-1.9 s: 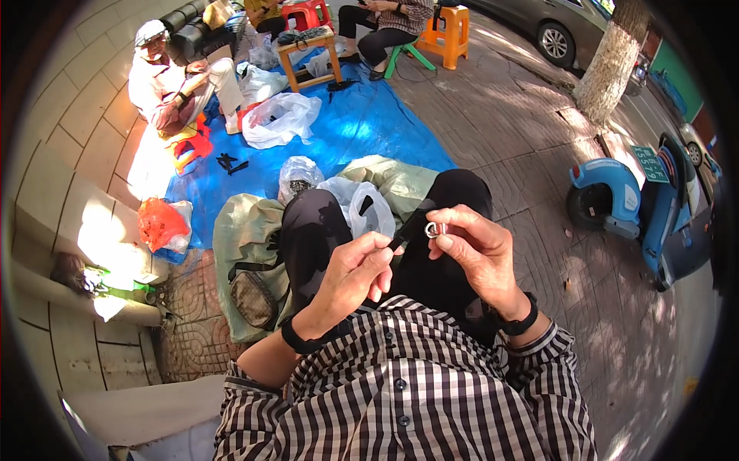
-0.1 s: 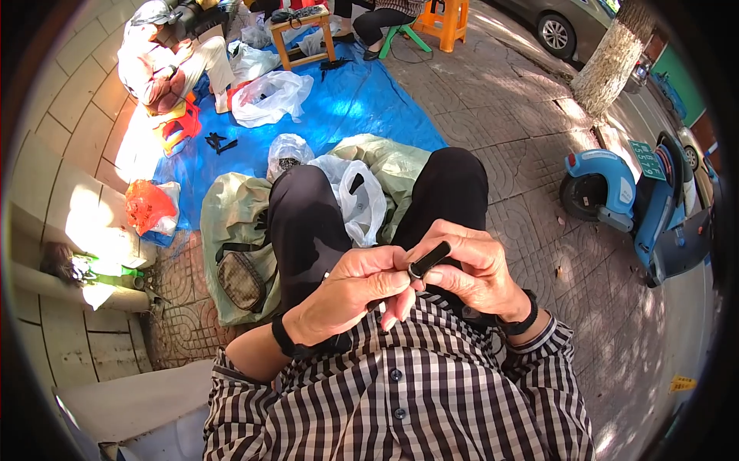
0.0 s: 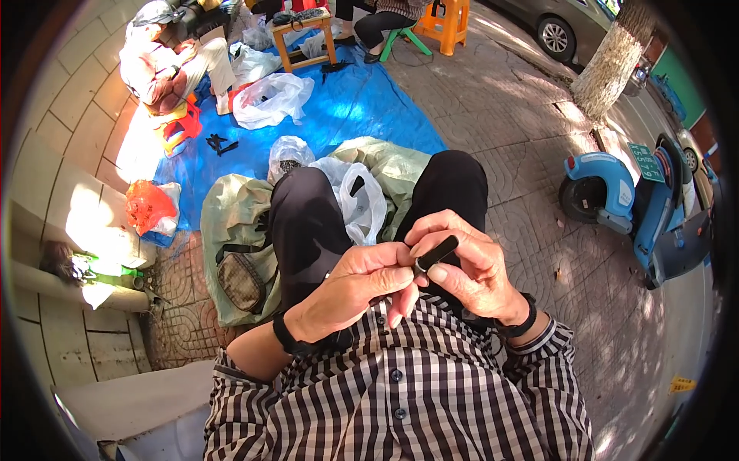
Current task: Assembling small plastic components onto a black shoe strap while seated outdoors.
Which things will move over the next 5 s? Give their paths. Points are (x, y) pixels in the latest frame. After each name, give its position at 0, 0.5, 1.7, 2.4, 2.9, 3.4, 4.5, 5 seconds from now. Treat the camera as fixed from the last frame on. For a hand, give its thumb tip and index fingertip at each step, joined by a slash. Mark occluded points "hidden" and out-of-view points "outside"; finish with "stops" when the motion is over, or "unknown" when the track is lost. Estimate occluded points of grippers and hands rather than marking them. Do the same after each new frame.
black shoe strap: (425, 262) (401, 245) (409, 261) (422, 276) (426, 304) (429, 313) (468, 295) (500, 305)
small shiny ring buckle: (418, 266) hidden (419, 260) (425, 275) (432, 306) (441, 311) (477, 294) (507, 305)
left hand: (410, 268)/(422, 282) (391, 257)/(390, 239) (401, 245)/(395, 259) (401, 273)/(393, 293) (408, 317)/(398, 312) (413, 335)/(401, 323) (457, 305)/(450, 303) (489, 315)/(482, 314)
right hand: (428, 278)/(417, 259) (421, 259)/(415, 232) (423, 269)/(421, 252) (414, 296)/(418, 267) (422, 330)/(430, 298) (430, 335)/(431, 299) (466, 311)/(475, 285) (496, 323)/(505, 295)

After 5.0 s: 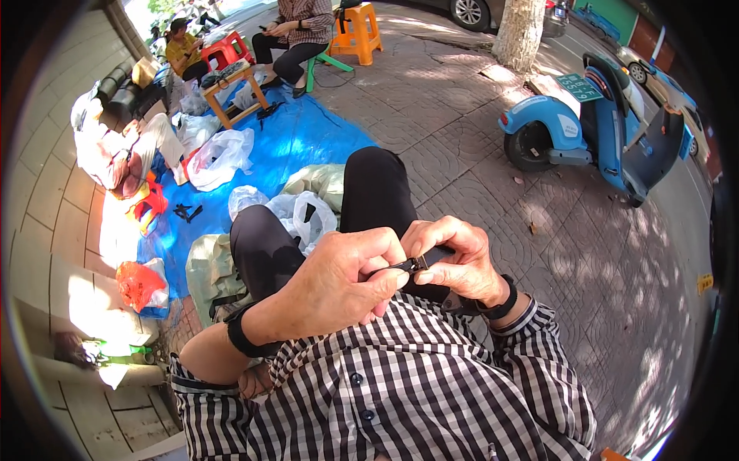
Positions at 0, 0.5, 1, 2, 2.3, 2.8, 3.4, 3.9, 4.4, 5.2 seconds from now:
black shoe strap: (413, 265) (406, 263) (399, 261) (395, 268) (393, 266) (378, 277) (377, 289) (381, 292) (371, 289) (372, 300)
small shiny ring buckle: (423, 263) (413, 262) (407, 257) (404, 264) (405, 261) (384, 278) (385, 289) (374, 295) (376, 289) (376, 301)
left hand: (403, 277)/(396, 278) (394, 276)/(389, 275) (389, 277)/(381, 277) (384, 283)/(376, 276) (383, 283)/(376, 275) (369, 280)/(360, 282) (367, 295)/(362, 301) (359, 297)/(349, 300) (357, 289)/(352, 303) (357, 310)/(353, 310)
right hand: (418, 283)/(417, 255) (413, 286)/(410, 254) (407, 275)/(401, 247) (405, 278)/(400, 253) (403, 280)/(392, 254) (383, 292)/(379, 270) (377, 304)/(383, 279) (394, 303)/(377, 285) (378, 302)/(376, 282) (375, 313)/(372, 290)

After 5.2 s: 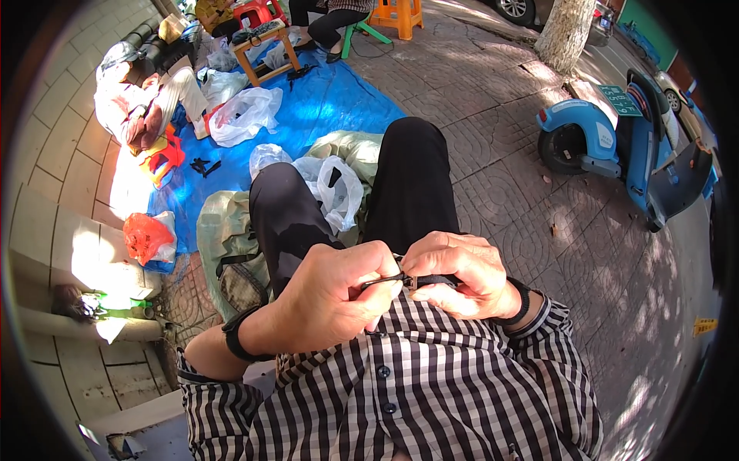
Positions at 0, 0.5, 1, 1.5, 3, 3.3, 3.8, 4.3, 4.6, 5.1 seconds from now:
black shoe strap: (409, 280) (392, 274) (412, 294) (408, 298) (405, 292) (401, 286) (389, 269) (398, 274) (389, 280) (388, 279)
small shiny ring buckle: (412, 282) (403, 280) (406, 295) (405, 300) (400, 296) (400, 291) hidden hidden hidden (380, 282)
left hand: (390, 289)/(386, 289) (384, 282)/(376, 284) (386, 294)/(380, 295) (391, 300)/(382, 305) (378, 292)/(374, 302) (387, 291)/(378, 299) (380, 275)/(376, 281) (377, 288)/(382, 299) (374, 288)/(369, 302) (371, 283)/(361, 295)
right hand: (409, 295)/(412, 270) (419, 303)/(408, 276) (412, 307)/(410, 287) (411, 313)/(411, 291) (412, 307)/(400, 287) (411, 301)/(399, 284) (399, 277)/(394, 267) (397, 289)/(395, 280) (390, 295)/(388, 287) (384, 297)/(378, 277)

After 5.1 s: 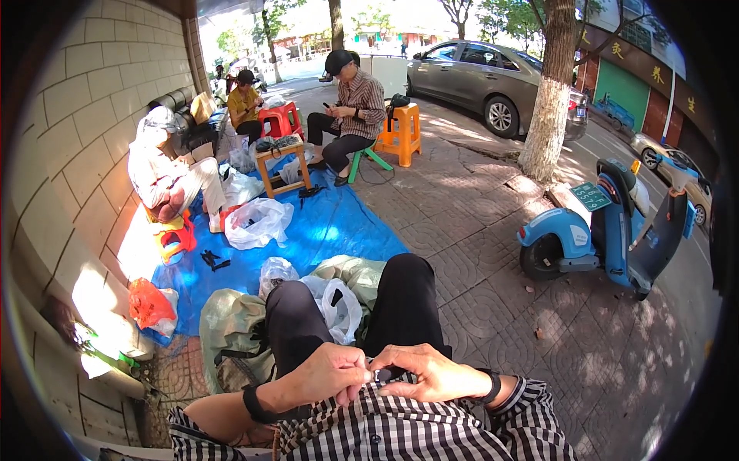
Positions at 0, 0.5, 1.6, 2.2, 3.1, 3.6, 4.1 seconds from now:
black shoe strap: (386, 375) (384, 339) (395, 295) (369, 304) (365, 336) (360, 343) hidden
small shiny ring buckle: (380, 376) (389, 339) (404, 293) (376, 303) (374, 338) (366, 347) hidden
left hand: (372, 377)/(363, 387) (370, 336)/(369, 350) (386, 293)/(379, 303) (357, 310)/(352, 315) (355, 346)/(349, 345) (353, 350)/(348, 352) (338, 363)/(336, 372)
right hand: (383, 387)/(378, 372) (388, 351)/(387, 331) (392, 306)/(399, 283) (368, 316)/(372, 295) (374, 348)/(377, 328) (378, 347)/(376, 345) (354, 366)/(361, 358)

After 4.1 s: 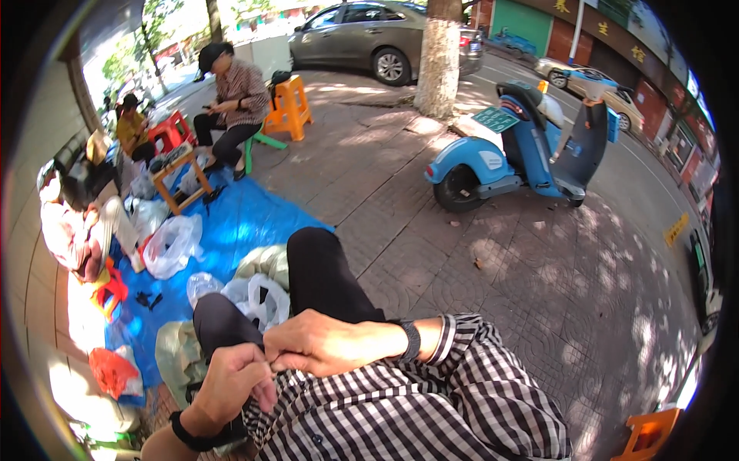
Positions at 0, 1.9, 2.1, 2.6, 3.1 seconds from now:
small shiny ring buckle: hidden (302, 347) (307, 352) (314, 351) (318, 343)
left hand: (265, 369)/(268, 377) (285, 358)/(290, 367) (292, 365)/(296, 371) (302, 365)/(301, 363) (307, 359)/(303, 358)
right hand: (278, 367)/(282, 357) (303, 365)/(296, 346) (308, 369)/(303, 348) (316, 366)/(311, 343) (319, 360)/(315, 335)

